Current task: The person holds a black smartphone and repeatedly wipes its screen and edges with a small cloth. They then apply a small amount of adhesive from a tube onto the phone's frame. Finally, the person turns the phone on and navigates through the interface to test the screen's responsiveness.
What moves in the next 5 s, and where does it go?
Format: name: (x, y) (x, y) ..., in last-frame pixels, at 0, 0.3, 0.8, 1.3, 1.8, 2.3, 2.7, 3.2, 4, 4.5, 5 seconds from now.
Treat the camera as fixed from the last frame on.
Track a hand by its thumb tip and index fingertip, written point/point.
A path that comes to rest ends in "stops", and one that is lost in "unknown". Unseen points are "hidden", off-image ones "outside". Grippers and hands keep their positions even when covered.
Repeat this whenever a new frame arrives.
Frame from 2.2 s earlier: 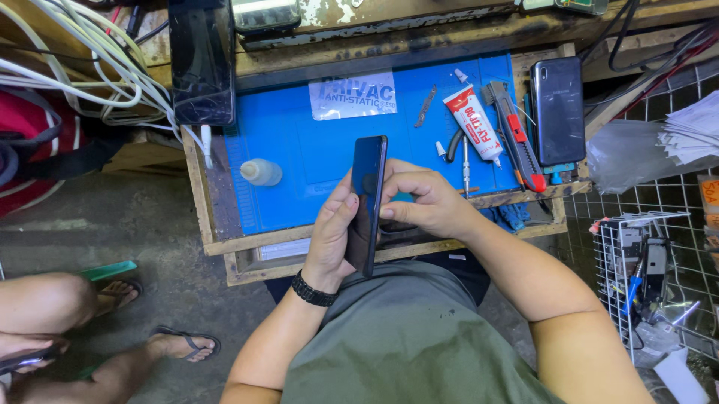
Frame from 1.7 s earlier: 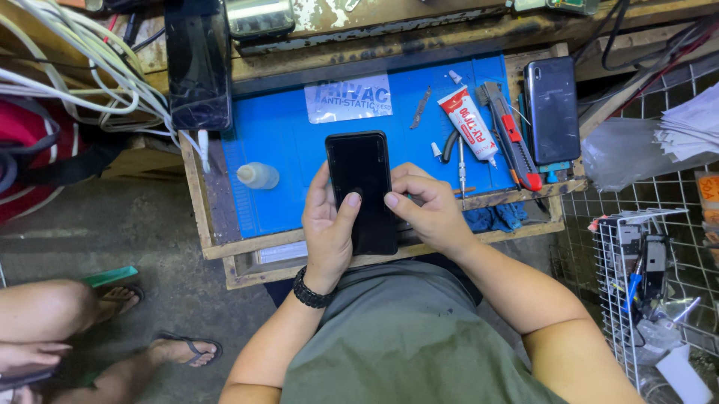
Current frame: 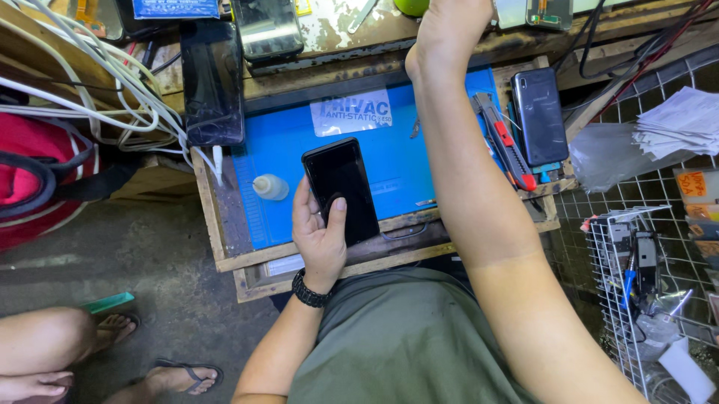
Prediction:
black smartphone: (340, 193) (342, 193) (343, 193) (341, 194) (345, 193) (349, 190) (349, 190) (348, 188) (340, 186) (353, 194) (355, 188)
left hand: (342, 202)/(309, 171) (344, 202)/(313, 171) (343, 202)/(312, 170) (342, 201)/(311, 171) (342, 199)/(314, 169) (346, 195)/(321, 163) (347, 195)/(320, 163) (347, 195)/(320, 162) (337, 191)/(312, 162) (339, 191)/(341, 161) (344, 186)/(343, 157)
right hand: outside outside outside outside (428, 98)/(425, 100) (392, 232)/(400, 231) (384, 238)/(395, 234) (380, 233)/(391, 230) (379, 245)/(391, 224) (381, 245)/(384, 248) (385, 237)/(389, 239)

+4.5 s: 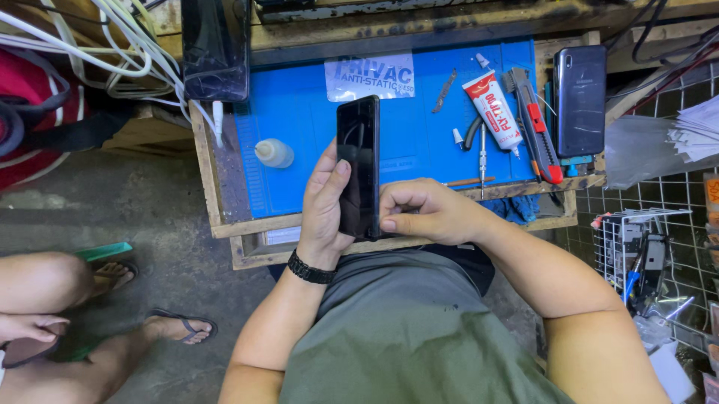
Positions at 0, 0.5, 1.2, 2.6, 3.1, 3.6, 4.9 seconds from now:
black smartphone: (359, 167) (362, 160) (358, 151) (369, 154) (357, 161) (358, 165) (356, 172)
left hand: (345, 162)/(351, 129) (352, 158)/(354, 124) (346, 151)/(337, 115) (361, 162)/(337, 123) (369, 192)/(351, 114) (375, 205)/(355, 120) (370, 206)/(354, 124)
right hand: (384, 226)/(387, 229) (390, 217)/(393, 220) (409, 210)/(402, 197) (399, 212)/(395, 186) (403, 231)/(419, 175) (405, 215)/(401, 163) (406, 208)/(407, 164)

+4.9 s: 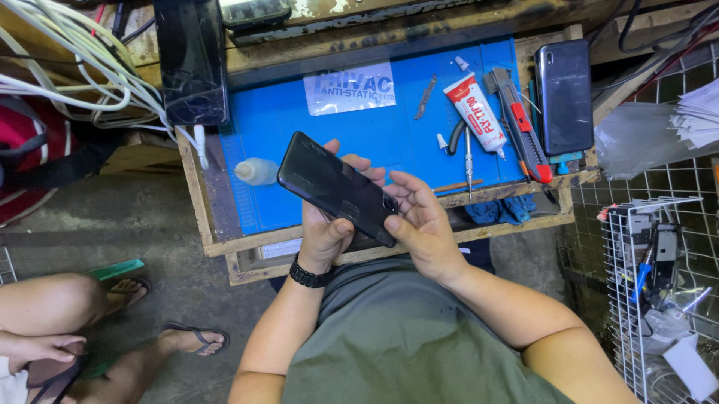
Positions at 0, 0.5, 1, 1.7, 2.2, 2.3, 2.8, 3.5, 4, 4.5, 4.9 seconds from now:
black smartphone: (338, 189) (345, 181) (363, 171) (368, 184) (380, 200) (379, 200) (383, 203) (386, 209) (376, 162) (373, 178) (365, 183)
left hand: (349, 225)/(334, 141) (364, 206)/(331, 142) (349, 192)/(335, 158) (345, 189)/(340, 161) (358, 202)/(358, 173) (357, 202)/(357, 173) (356, 200)/(358, 174) (366, 199)/(374, 177) (314, 223)/(334, 162) (343, 199)/(330, 141) (337, 196)/(334, 149)
right hand: (391, 221)/(392, 175) (383, 236)/(384, 207) (410, 199)/(398, 182) (405, 213)/(396, 194) (393, 183)/(376, 141) (386, 185)/(367, 146) (420, 185)/(413, 148) (423, 153)/(402, 147) (443, 159)/(430, 143) (438, 225)/(425, 171) (407, 226)/(400, 172)

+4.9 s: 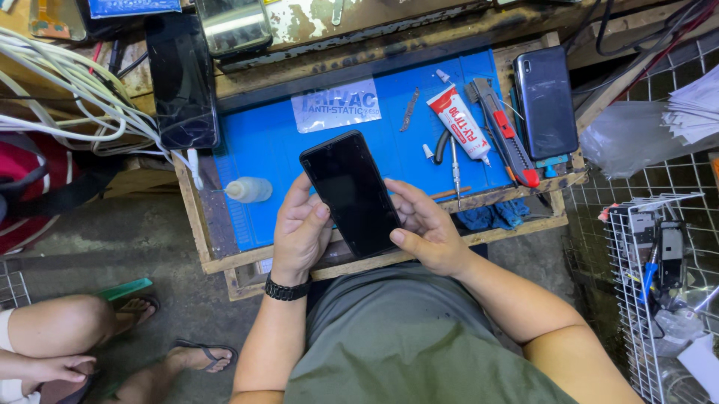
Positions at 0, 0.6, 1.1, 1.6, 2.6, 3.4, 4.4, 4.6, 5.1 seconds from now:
black smartphone: (353, 194) (355, 189) (326, 175) (340, 167) (356, 154) (355, 168) (369, 183) stops
small white tube cap: (428, 151) (428, 151) (428, 151) (428, 151) (428, 151) (415, 146) (480, 213) hidden hidden
blue cloth: (493, 214) (493, 214) (493, 214) (493, 214) (493, 214) (493, 214) (493, 214) (493, 214) (537, 228)
thin silver screwdriver: (456, 168) (456, 168) (456, 168) (450, 157) (474, 171) stops
left hand: (325, 208)/(322, 163) (331, 198)/(329, 158) (302, 180)/(297, 150) (317, 161)/(319, 136) (335, 151)/(332, 126) (344, 145)/(356, 127) (404, 182)/(410, 164) (400, 210)/(406, 192) (441, 256)/(442, 251)
right hand: (395, 235)/(386, 182) (391, 222)/(385, 175) (418, 207)/(408, 196) (432, 205)/(426, 200) (387, 212)/(373, 187) (419, 152)/(420, 146) (466, 212)/(470, 201) (452, 254)/(438, 250) (470, 227)/(481, 215)

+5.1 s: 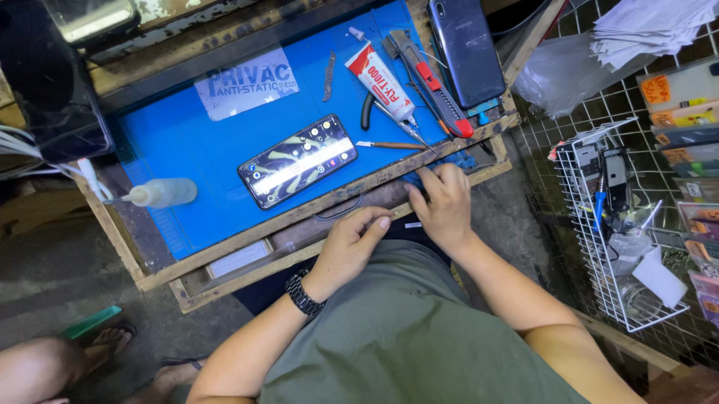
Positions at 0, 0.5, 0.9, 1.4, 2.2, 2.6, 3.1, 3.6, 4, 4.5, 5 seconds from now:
red and white adhesive tube: (381, 83) (381, 83) (381, 83) (381, 83) (381, 83) (381, 83) (396, 83) (401, 113) stops
small white tube cap: hidden hidden hidden hidden hidden hidden hidden (478, 115) (468, 117) (467, 120) (459, 125)
blue cloth: (440, 171) (404, 190) (394, 190) (391, 190) (433, 173) (415, 181) stops
left hand: (386, 223)/(389, 217) (386, 209)/(389, 226) (385, 211)/(387, 231) (383, 209)/(390, 231) (383, 220)/(381, 225) (380, 146)/(376, 132) (407, 100)/(415, 89) (407, 131)/(417, 94) (407, 131)/(415, 95) stops
right hand: (413, 189)/(422, 174) (408, 216)/(408, 212) (391, 220)/(383, 204) (391, 207)/(382, 206) (454, 181)/(455, 164) (459, 181)/(460, 162) (458, 152)/(455, 139) (462, 128)/(481, 111) (455, 128)/(477, 110) (457, 130)/(480, 113) (451, 135)/(474, 120)

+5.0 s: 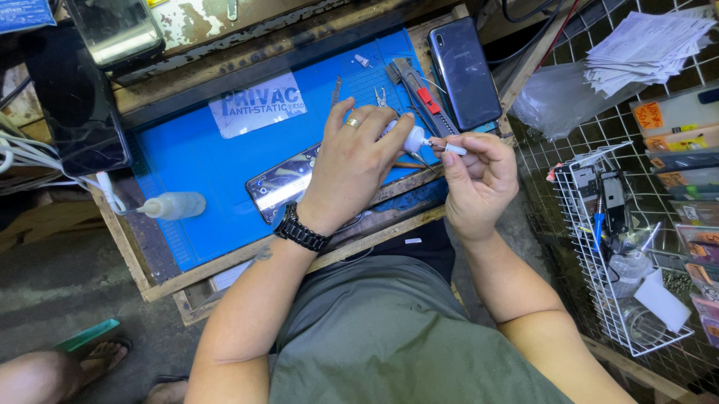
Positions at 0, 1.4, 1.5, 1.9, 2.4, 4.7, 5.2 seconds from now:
red and white adhesive tube: (399, 135) (397, 143) (397, 143) (397, 144) (395, 152) hidden hidden
left hand: (403, 150)/(409, 118) (396, 158)/(408, 124) (397, 159)/(409, 125) (397, 159)/(408, 125) (397, 167)/(409, 132) outside outside
right hand: (448, 153)/(468, 140) (453, 156)/(475, 140) (454, 156)/(476, 140) (453, 157)/(474, 140) (449, 165)/(463, 154) outside outside

